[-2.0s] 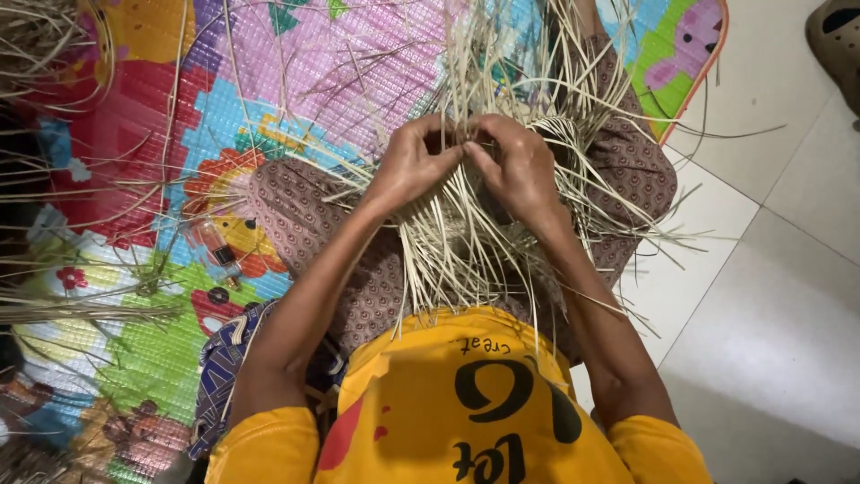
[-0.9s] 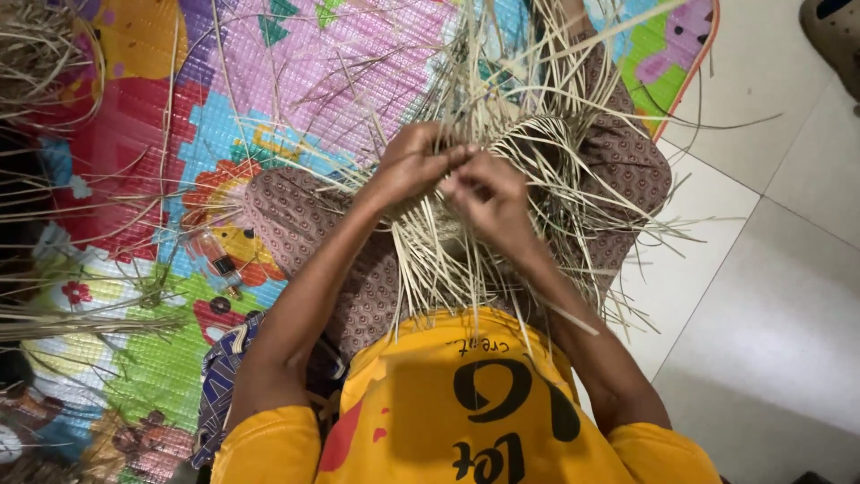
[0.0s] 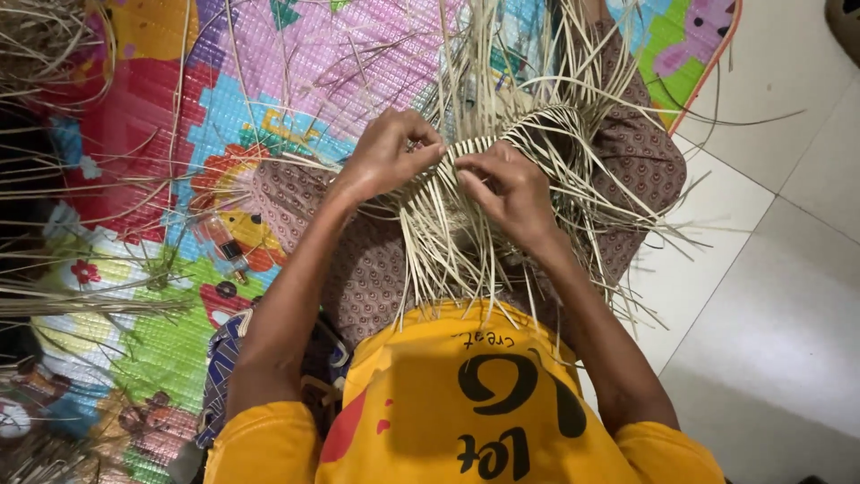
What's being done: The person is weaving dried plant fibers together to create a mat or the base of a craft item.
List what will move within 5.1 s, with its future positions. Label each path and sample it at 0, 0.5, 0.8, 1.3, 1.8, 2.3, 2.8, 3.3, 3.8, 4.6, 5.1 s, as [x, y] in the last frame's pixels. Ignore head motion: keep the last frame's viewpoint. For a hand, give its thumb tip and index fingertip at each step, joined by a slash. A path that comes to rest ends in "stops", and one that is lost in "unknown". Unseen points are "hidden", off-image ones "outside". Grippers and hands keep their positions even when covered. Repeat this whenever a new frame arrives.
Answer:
single dried fiber strand: hidden hidden hidden hidden hidden hidden hidden hidden hidden [494, 232] [466, 238]
left hand: [441, 150]/[434, 151] [444, 151]/[440, 148] [443, 153]/[439, 149] [438, 151]/[432, 149] [437, 148]/[440, 148] [443, 147]/[444, 141] [442, 146]/[439, 139] [442, 147]/[444, 134] [463, 144]/[454, 148] [489, 235]/[499, 211] [451, 220]/[452, 212]
right hand: [467, 178]/[463, 162] [464, 159]/[460, 149] [464, 137]/[455, 132] [458, 117]/[454, 108] [460, 149]/[458, 135] [461, 131]/[455, 135] [457, 166]/[468, 160] [451, 173]/[457, 165] [450, 174]/[455, 167] [512, 204]/[486, 167] [471, 227]/[463, 209]

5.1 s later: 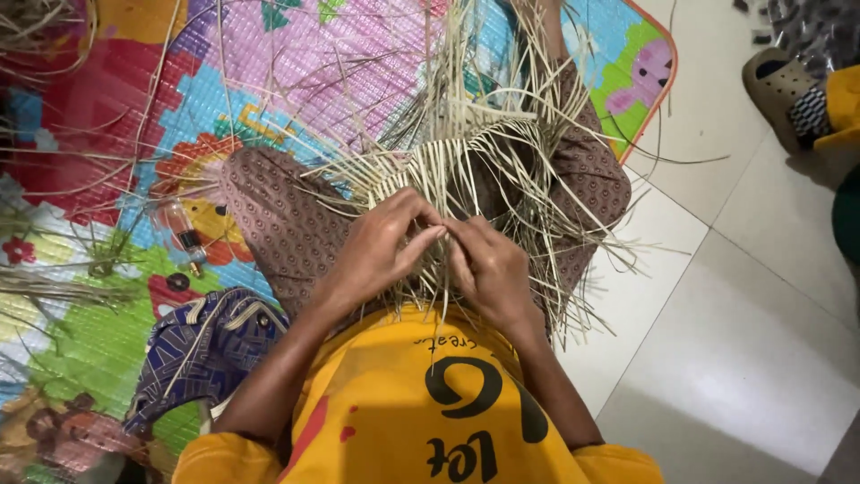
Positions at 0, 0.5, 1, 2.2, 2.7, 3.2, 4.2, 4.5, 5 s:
partly woven fiber basket: [454, 191] [454, 191] [454, 191] [454, 191] [454, 191] [461, 204] [479, 202] [480, 196] [466, 196]
single dried fiber strand: [445, 249] [518, 242] [486, 225] [473, 245] [498, 254] [434, 263] hidden hidden hidden
left hand: [433, 230]/[434, 222] [468, 278]/[467, 285] [297, 250]/[302, 229] [454, 235]/[479, 221] [337, 124]/[346, 113] [470, 156]/[428, 160] [475, 156]/[457, 125] [467, 124]/[420, 114] [419, 192]/[418, 206]
right hand: [450, 238]/[443, 220] [580, 199]/[569, 193] [730, 234]/[721, 223] [479, 252]/[465, 259] [510, 254]/[497, 258] [446, 225]/[440, 223] [460, 192]/[450, 183] [450, 190]/[440, 184] [448, 207]/[436, 198]

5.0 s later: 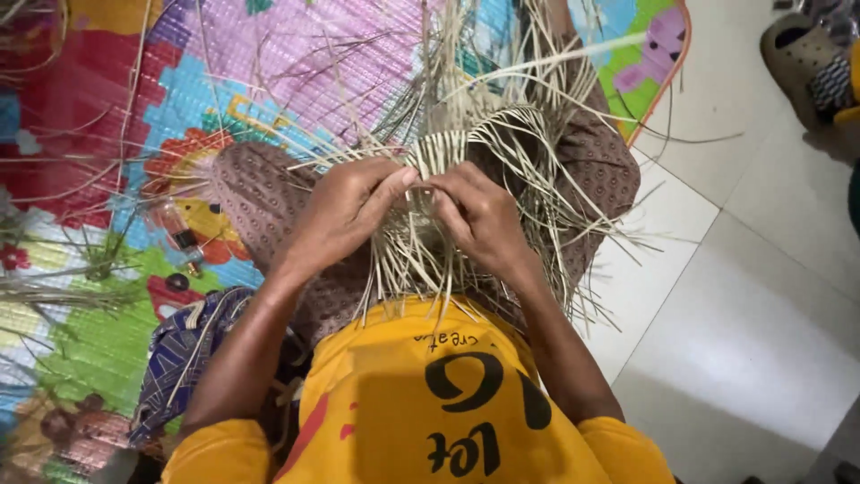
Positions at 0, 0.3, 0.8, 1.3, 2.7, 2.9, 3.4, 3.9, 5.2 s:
left hand: [407, 180]/[407, 194] [410, 201]/[410, 206] [403, 164]/[396, 167] [419, 144]/[412, 152] [176, 78]/[155, 58] [321, 76]/[316, 60] [238, 144]/[241, 145] [380, 120]/[383, 120] [237, 141]/[237, 122]
right hand: [440, 194]/[428, 184] [441, 199]/[427, 194] [479, 163]/[473, 160] [467, 142]/[462, 131] [471, 139]/[468, 136] [459, 134]/[456, 132] [452, 134]/[452, 131] [444, 136]/[441, 130] [459, 139]/[461, 135]

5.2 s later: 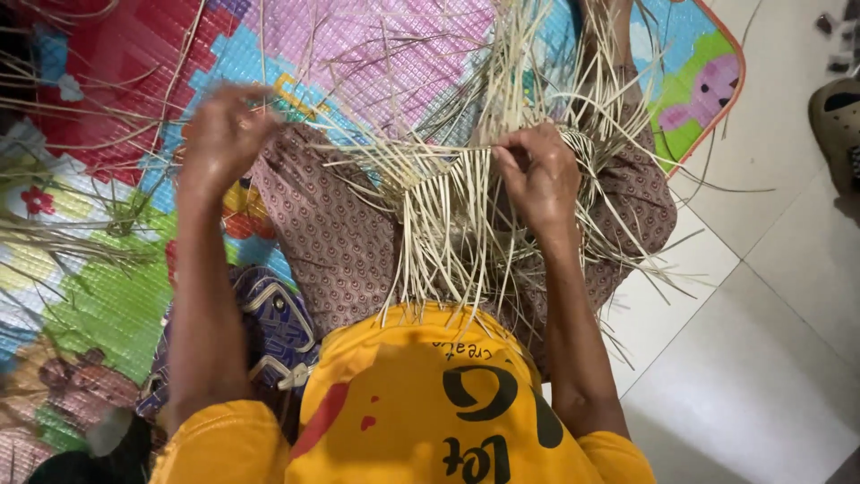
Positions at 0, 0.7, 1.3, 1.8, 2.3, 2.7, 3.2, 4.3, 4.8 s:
left hand: [282, 125]/[284, 107] [454, 141]/[450, 142] [463, 152]/[464, 148] [468, 144]/[474, 129] [467, 146]/[474, 122] [470, 147]/[474, 122] [472, 149]/[474, 124] [459, 159]/[464, 140] [456, 154]/[465, 143]
right hand: [500, 154]/[502, 151] [494, 161]/[498, 160] [490, 163]/[496, 161] [654, 143]/[658, 144] [494, 192]/[488, 183] [496, 191]/[493, 184] [489, 180]/[494, 168] [469, 165]/[475, 129] [464, 157]/[471, 156]

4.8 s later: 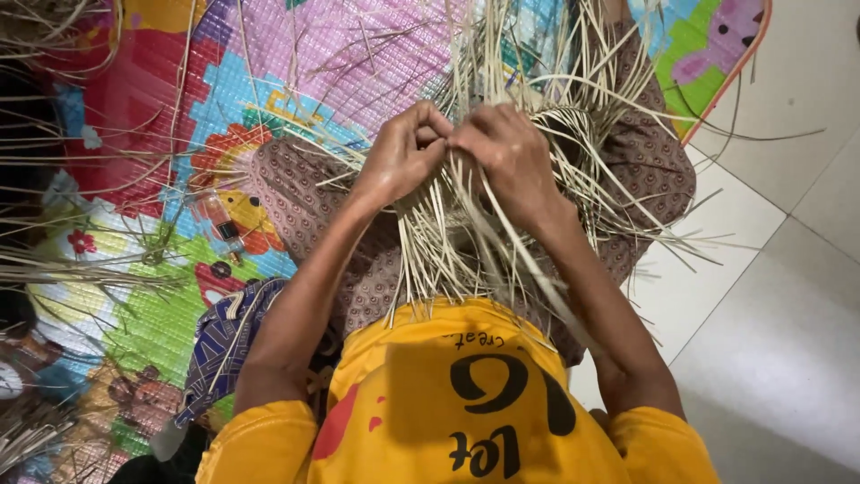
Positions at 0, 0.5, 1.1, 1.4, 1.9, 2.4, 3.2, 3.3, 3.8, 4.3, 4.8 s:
left hand: [443, 145]/[450, 132] [445, 149]/[450, 134] [449, 152]/[454, 142] [448, 155]/[453, 144] [450, 147]/[452, 139] [454, 150]/[462, 139] [458, 156]/[462, 148] [459, 160]/[463, 144] [463, 145]/[462, 139] [462, 148]/[461, 147] [467, 142]/[463, 137]
right hand: [452, 146]/[460, 144] [459, 151]/[460, 145] [454, 151]/[462, 150] [461, 146]/[463, 142] [457, 154]/[462, 156] [457, 133]/[464, 125] [459, 117]/[462, 109] [472, 119]/[471, 105] [467, 160]/[472, 158] [474, 128]/[476, 126] [470, 141]/[478, 134]

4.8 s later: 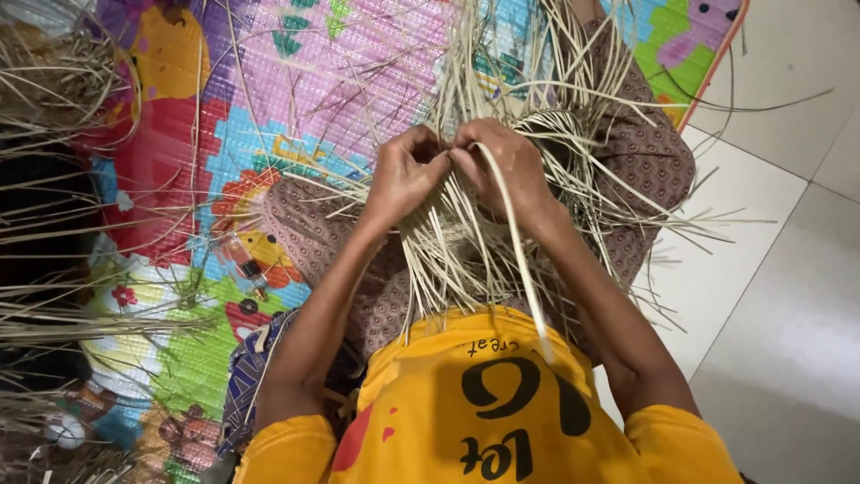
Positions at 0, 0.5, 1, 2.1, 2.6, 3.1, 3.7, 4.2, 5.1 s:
partly woven fiber basket: [492, 184] [494, 186] [493, 185] [507, 192] [513, 190] [518, 188] [519, 178] [514, 163] [504, 151]
left hand: [452, 156]/[448, 152] [458, 151]/[452, 164] [459, 155]/[454, 161] [469, 151]/[454, 167] [460, 149]/[447, 168] [466, 149]/[449, 172] [463, 138]/[454, 160] [467, 126]/[449, 141] [488, 95]/[472, 111]
right hand: [456, 155]/[464, 147] [469, 164]/[467, 160] [466, 135]/[478, 125] [556, 255]/[549, 278] [611, 274]/[598, 296] [612, 295]/[594, 313] [624, 308]/[603, 325] [639, 276]/[639, 292] unknown

